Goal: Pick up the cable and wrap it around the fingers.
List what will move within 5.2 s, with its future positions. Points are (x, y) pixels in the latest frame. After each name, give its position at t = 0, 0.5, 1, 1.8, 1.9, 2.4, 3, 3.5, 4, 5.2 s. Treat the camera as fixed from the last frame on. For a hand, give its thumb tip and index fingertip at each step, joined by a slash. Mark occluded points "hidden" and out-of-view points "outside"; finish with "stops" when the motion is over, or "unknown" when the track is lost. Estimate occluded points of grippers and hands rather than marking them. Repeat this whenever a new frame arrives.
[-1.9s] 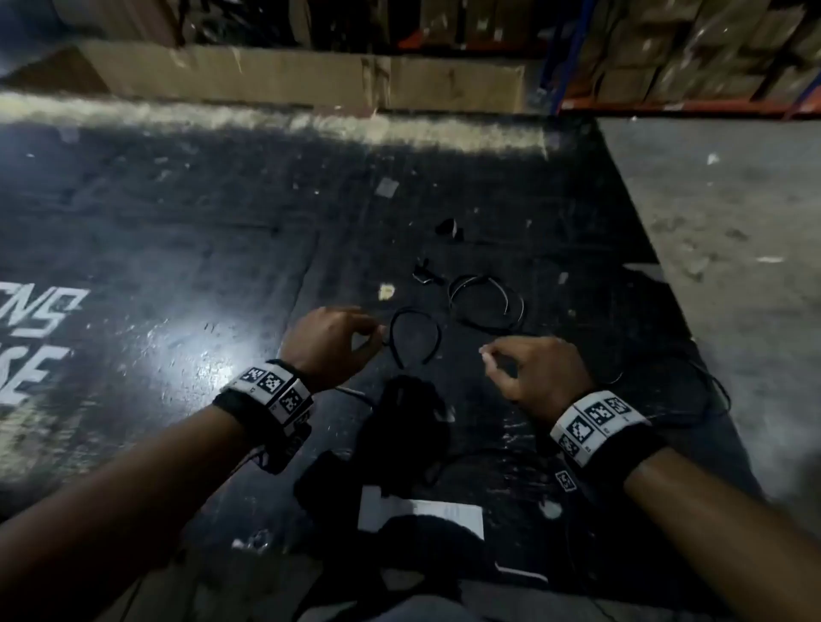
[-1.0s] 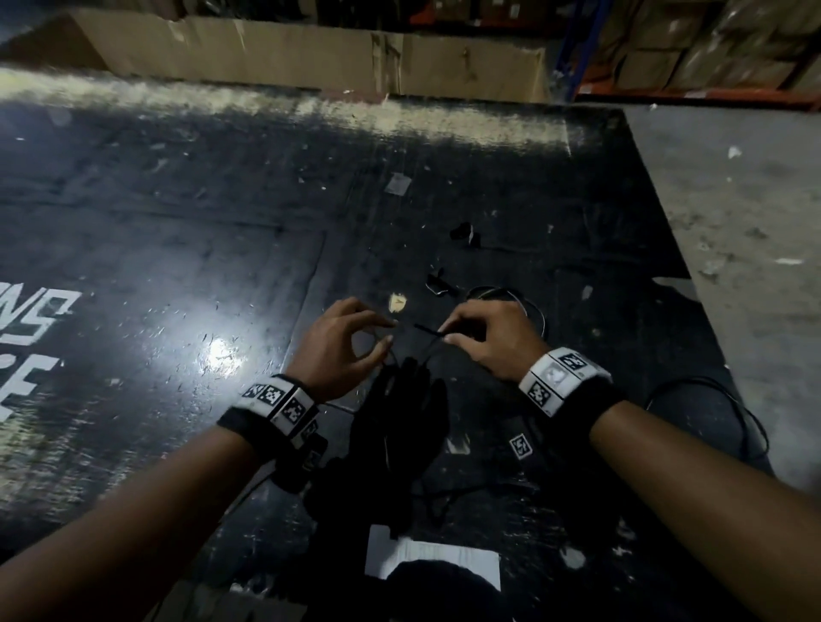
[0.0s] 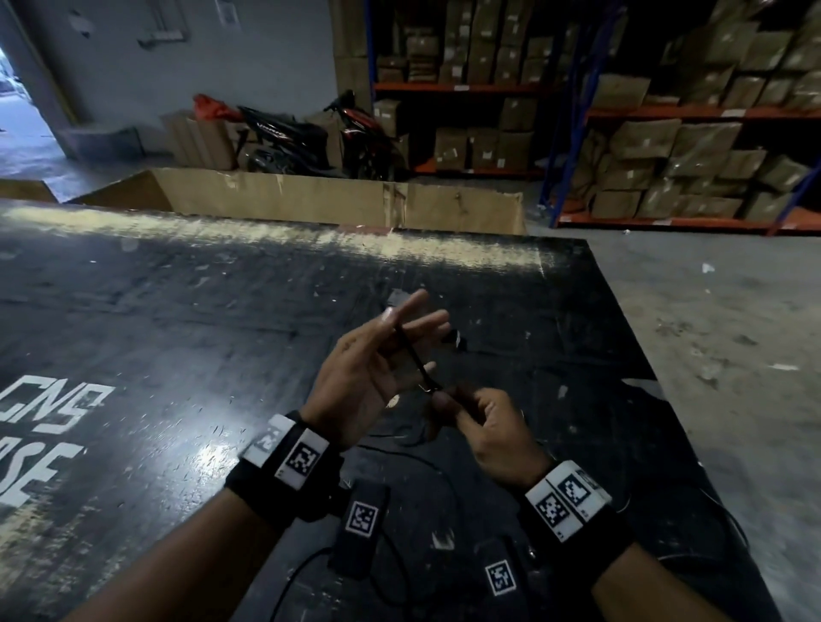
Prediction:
black cable: (421, 365) (384, 326) (457, 416) (413, 344) (413, 339) (407, 351) (453, 436) (412, 328) (451, 366) (431, 367)
left hand: (390, 318)/(421, 301) (327, 249)/(361, 215) (458, 398)/(500, 392) (387, 270)/(423, 247) (393, 270)/(428, 245) (387, 283)/(428, 263) (455, 398)/(489, 398) (392, 274)/(423, 256) (442, 313)/(496, 301) (412, 310)/(452, 297)
right hand: (435, 394)/(426, 419) (455, 407)/(446, 435) (476, 331)/(495, 347) (445, 432)/(420, 443) (437, 430)/(415, 446) (443, 424)/(429, 452) (460, 352)/(480, 368) (454, 411)/(432, 421) (487, 371)/(487, 398) (480, 437)/(455, 459)

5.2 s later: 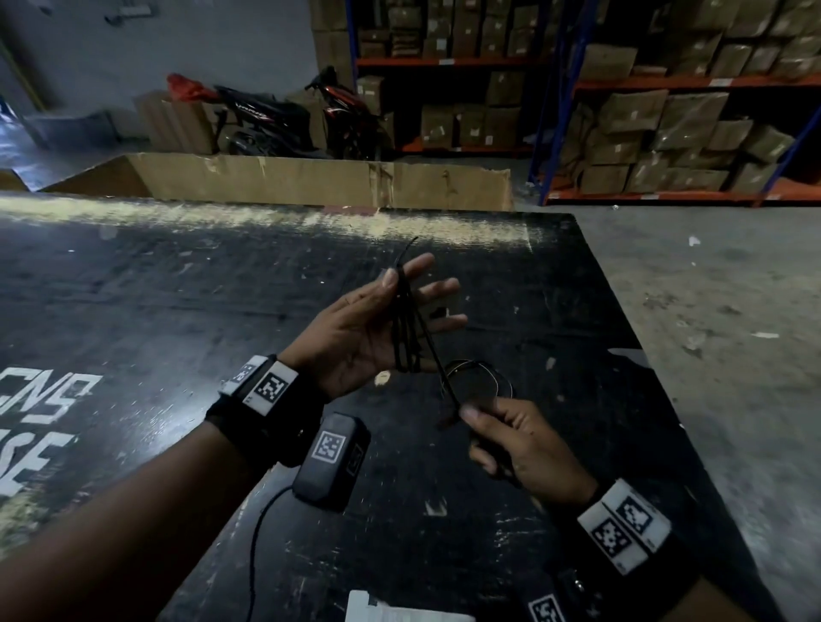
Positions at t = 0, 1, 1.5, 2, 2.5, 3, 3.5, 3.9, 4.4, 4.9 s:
black cable: (408, 327) (430, 395) (415, 308) (442, 398) (415, 380) (413, 302) (432, 405) (414, 346) (424, 316) (433, 408)
left hand: (396, 282)/(435, 268) (440, 362)/(469, 374) (393, 256)/(431, 239) (459, 370)/(491, 381) (418, 345)/(448, 341) (394, 254)/(433, 236) (442, 374)/(463, 393) (408, 306)/(432, 294) (409, 270)/(451, 252) (444, 381)/(465, 395)
right hand: (466, 405)/(443, 426) (462, 341)/(457, 353) (467, 391)/(451, 413) (472, 355)/(483, 378) (462, 354)/(444, 361) (449, 406)/(430, 426) (463, 335)/(491, 340) (454, 345)/(436, 346) (467, 380)/(458, 401) (459, 341)/(473, 355)

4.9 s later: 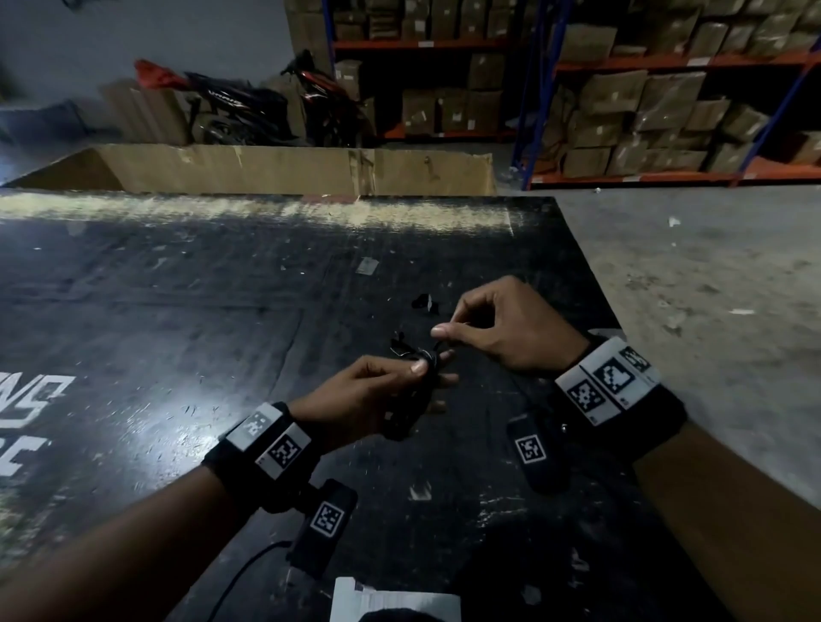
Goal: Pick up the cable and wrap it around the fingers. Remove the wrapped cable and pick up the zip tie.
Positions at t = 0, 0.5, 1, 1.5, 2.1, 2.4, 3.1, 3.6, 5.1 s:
black cable: (410, 395) (399, 302) (391, 278) (420, 392) (373, 271) (399, 312) (420, 353) (419, 367) (434, 419)
left hand: (420, 368)/(443, 381) (380, 261)/(408, 241) (370, 225)/(422, 205) (443, 370)/(447, 404) (343, 232)/(376, 210) (394, 275)/(438, 265) (437, 342)/(431, 380) (418, 333)/(447, 342) (425, 365)/(419, 397)
right hand: (434, 327)/(449, 341) (445, 348)/(427, 330) (453, 372)/(436, 380) (452, 331)/(456, 332) (433, 366)/(418, 350) (454, 354)/(454, 364) (446, 329)/(446, 331) (440, 344)/(442, 338) (450, 385)/(446, 367)

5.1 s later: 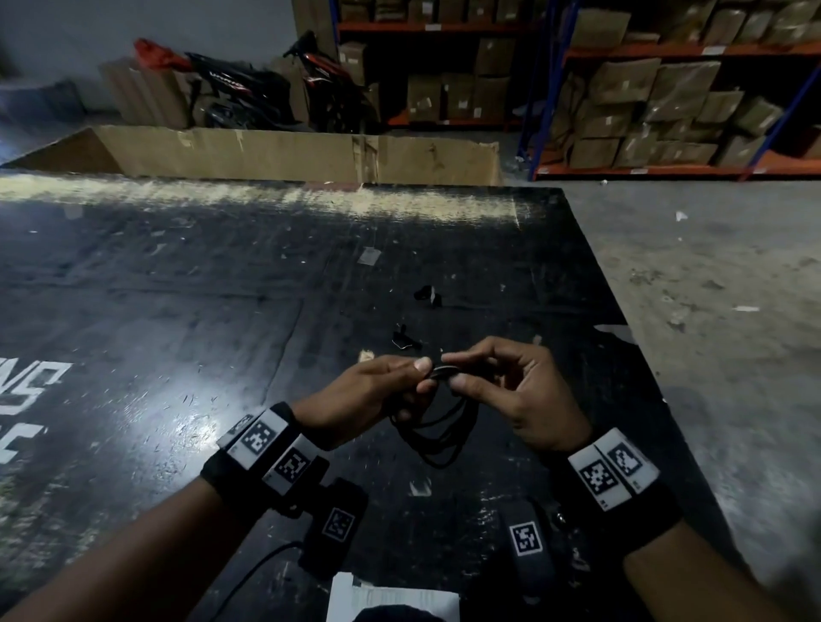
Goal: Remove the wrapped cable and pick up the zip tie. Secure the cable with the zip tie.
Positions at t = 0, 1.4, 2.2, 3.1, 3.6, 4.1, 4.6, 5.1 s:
black cable: (436, 417) (356, 385) (332, 350) (371, 347) (394, 355) (408, 366) (412, 380) (417, 395)
short black tie strap: (404, 339) (404, 339) (404, 307) (375, 304) (396, 305) (411, 306) (432, 326) (441, 346)
left hand: (428, 361)/(421, 394) (349, 339)/(362, 357) (321, 317)/(329, 332) (373, 318)/(357, 299) (383, 317)/(391, 304) (396, 315)/(410, 315) (417, 331)/(435, 336) (423, 350)/(441, 353)
right hand: (454, 382)/(450, 363) (417, 325)/(412, 324) (413, 303)/(411, 297) (392, 331)/(409, 328) (405, 328)/(414, 321) (431, 334)/(426, 321) (447, 336)/(442, 329) (446, 350)/(456, 337)

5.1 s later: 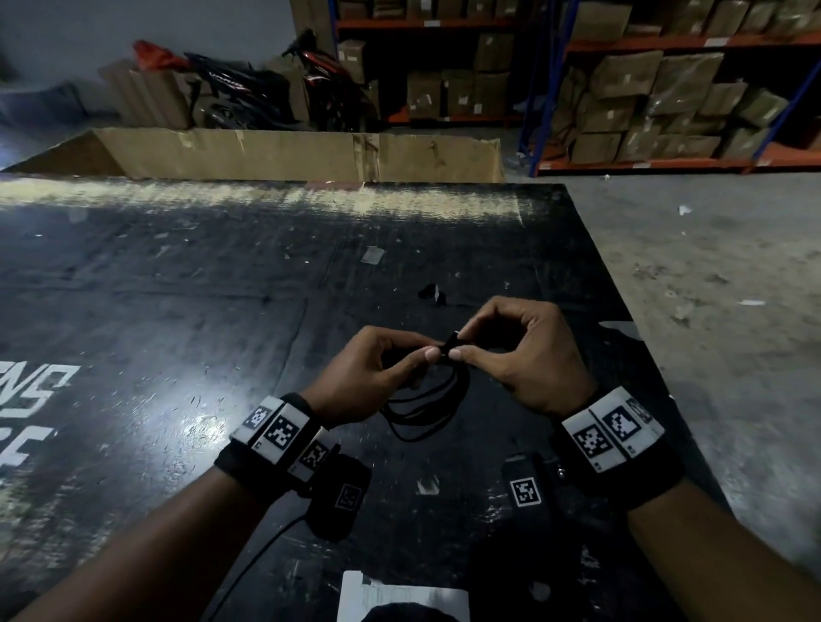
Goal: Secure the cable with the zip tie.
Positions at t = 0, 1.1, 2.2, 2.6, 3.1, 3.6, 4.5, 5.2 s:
black cable: (425, 395) (422, 337) (427, 372) (416, 362) (381, 340) (376, 342) (425, 331) (429, 358)
short black tie strap: (448, 346) (395, 284) (397, 410) (397, 404) (368, 377) (367, 378) hidden hidden
short black tie strap: (432, 294) (432, 294) (432, 294) (432, 294) (432, 294) (430, 287) (441, 328) (440, 316)
left hand: (430, 350)/(447, 352) (384, 316)/(396, 311) (418, 334)/(425, 363) (406, 326)/(417, 334) (368, 312)/(381, 306) (359, 320)/(371, 310) (421, 314)/(417, 313) (425, 338)/(431, 319)
right hand: (453, 350)/(463, 337) (434, 371)/(434, 347) (441, 360)/(454, 339) (436, 346)/(442, 341) (434, 285)/(441, 281) (432, 294)/(431, 289) (447, 338)/(452, 335) (444, 346)/(458, 332)

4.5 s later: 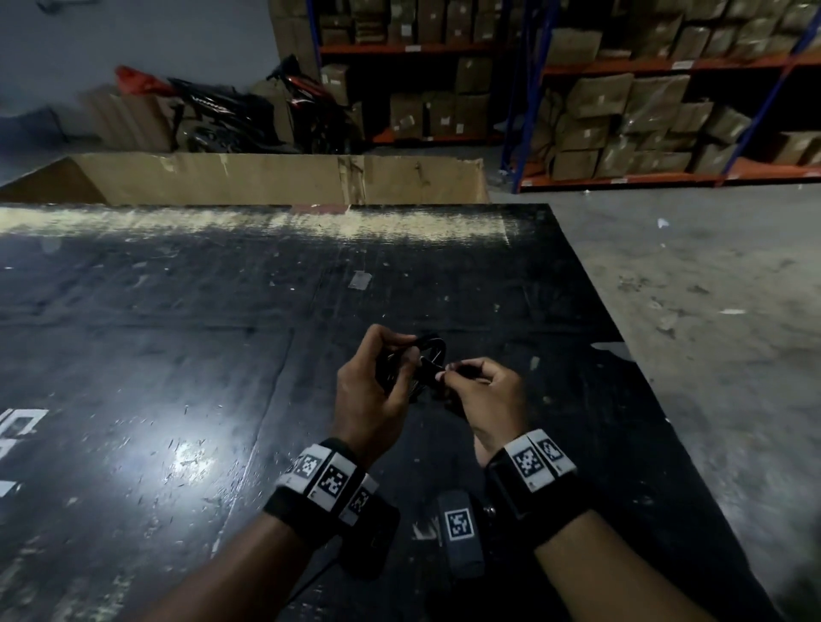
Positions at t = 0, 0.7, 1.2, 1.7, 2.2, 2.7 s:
black cable: (417, 368) (423, 398) (423, 405) (428, 408) (437, 393) (438, 393)
short black tie strap: hidden hidden (408, 447) (407, 441) (393, 406) (393, 400)
short black tie strap: (434, 363) (433, 354) (435, 349) (447, 364) (480, 355) (486, 379)
left hand: (413, 352)/(409, 351) (418, 378)/(423, 357) (408, 368)/(422, 355) (417, 379)/(433, 368) (423, 403)/(425, 366) (389, 395)/(399, 382)
right hand: (440, 374)/(445, 371) (438, 384)/(452, 370) (445, 392)/(446, 378) (460, 375)/(458, 366) (478, 365)/(498, 345) (485, 385)/(488, 369)

